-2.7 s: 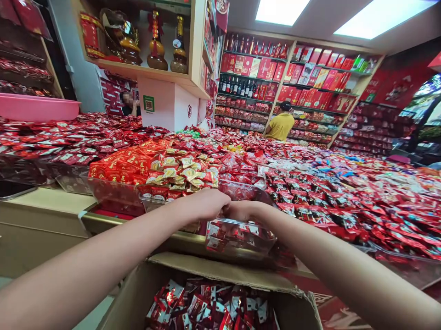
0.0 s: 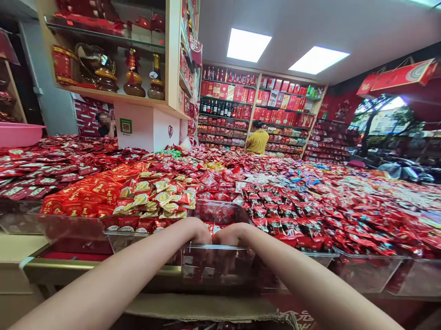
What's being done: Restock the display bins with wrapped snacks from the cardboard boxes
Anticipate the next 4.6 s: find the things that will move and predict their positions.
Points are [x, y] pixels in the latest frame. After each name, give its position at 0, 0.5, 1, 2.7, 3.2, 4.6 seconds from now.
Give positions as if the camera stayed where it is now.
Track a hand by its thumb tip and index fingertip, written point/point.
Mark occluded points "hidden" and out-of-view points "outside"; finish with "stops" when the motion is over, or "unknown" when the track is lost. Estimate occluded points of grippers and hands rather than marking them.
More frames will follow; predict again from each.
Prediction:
red and white snack packet: hidden hidden hidden hidden outside [246, 239]
right hand: [218, 265]/[213, 262] [219, 263]/[212, 260] [226, 230]/[224, 233] unknown

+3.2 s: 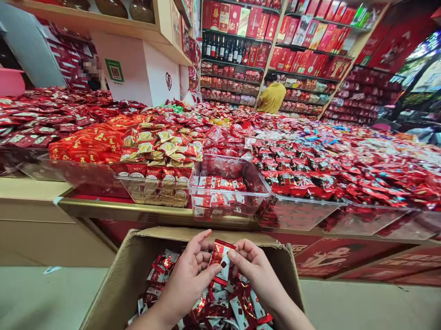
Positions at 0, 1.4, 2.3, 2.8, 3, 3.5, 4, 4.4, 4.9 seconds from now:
red and white snack packet: [221, 260] [254, 182] hidden hidden hidden hidden hidden hidden hidden
left hand: [219, 263]/[211, 233] [220, 188]/[228, 187] [229, 208]/[232, 214] [231, 207]/[227, 216] [230, 206]/[225, 215] [232, 205]/[226, 213] [235, 208]/[230, 217] [235, 205]/[230, 216] [234, 198]/[232, 201]
right hand: [229, 251]/[233, 255] [264, 191]/[263, 184] [231, 216]/[231, 208] [233, 212]/[231, 211] [231, 213]/[228, 212] [229, 211]/[233, 213] [253, 187]/[250, 190] [272, 276]/[263, 281] [246, 262]/[240, 263]

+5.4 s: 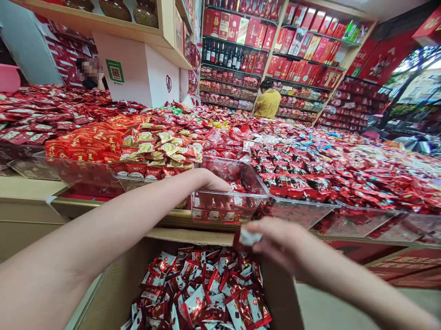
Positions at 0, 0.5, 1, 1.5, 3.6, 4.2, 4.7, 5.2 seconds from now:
red and white snack packet: hidden hidden hidden hidden hidden [195, 256] [199, 266] [203, 278]
left hand: [233, 208]/[227, 214] [230, 207]/[226, 216] [231, 208]/[227, 216] [232, 207]/[231, 212] [170, 284]/[164, 288] [188, 247]/[193, 243] unknown
right hand: [254, 246]/[243, 238] [244, 206]/[241, 198] [235, 215]/[238, 211] [229, 215]/[237, 216] [229, 206]/[237, 207] [229, 205]/[236, 207] [227, 205]/[232, 207] [227, 204]/[232, 208]

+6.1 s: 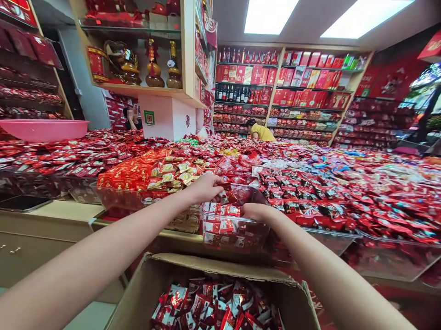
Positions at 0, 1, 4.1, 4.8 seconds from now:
red and white snack packet: [223, 187] [233, 189] hidden hidden
left hand: [223, 191]/[227, 193] [235, 200]/[235, 180] [232, 193]/[231, 197] [223, 307]/[235, 314]
right hand: [243, 226]/[243, 226] [237, 190]/[241, 190] unknown

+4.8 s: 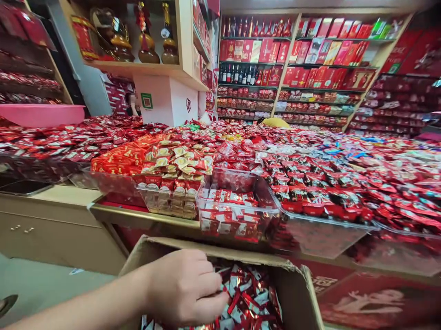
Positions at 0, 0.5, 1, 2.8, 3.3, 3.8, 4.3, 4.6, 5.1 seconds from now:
red and white snack packet: hidden hidden [212, 277] [235, 174] hidden hidden hidden hidden hidden
left hand: [211, 294]/[223, 301] [206, 264]/[209, 265] [205, 269]/[202, 276] [161, 243]/[161, 236] [147, 233]/[153, 227] [147, 234]/[154, 229] [149, 231]/[154, 227] [149, 232]/[155, 228] [186, 306]/[201, 294]

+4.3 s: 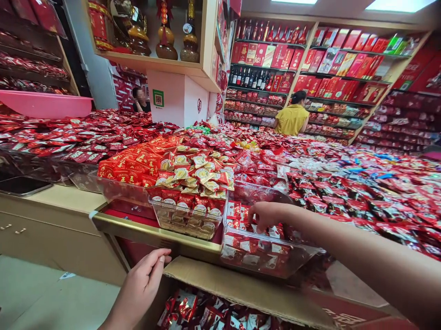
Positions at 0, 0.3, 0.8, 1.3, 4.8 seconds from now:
left hand: [166, 258]/[171, 251] [166, 259]/[171, 252] outside outside [226, 328]/[228, 304]
right hand: [262, 235]/[251, 226] [258, 232]/[259, 229] outside outside [275, 265]/[277, 267]

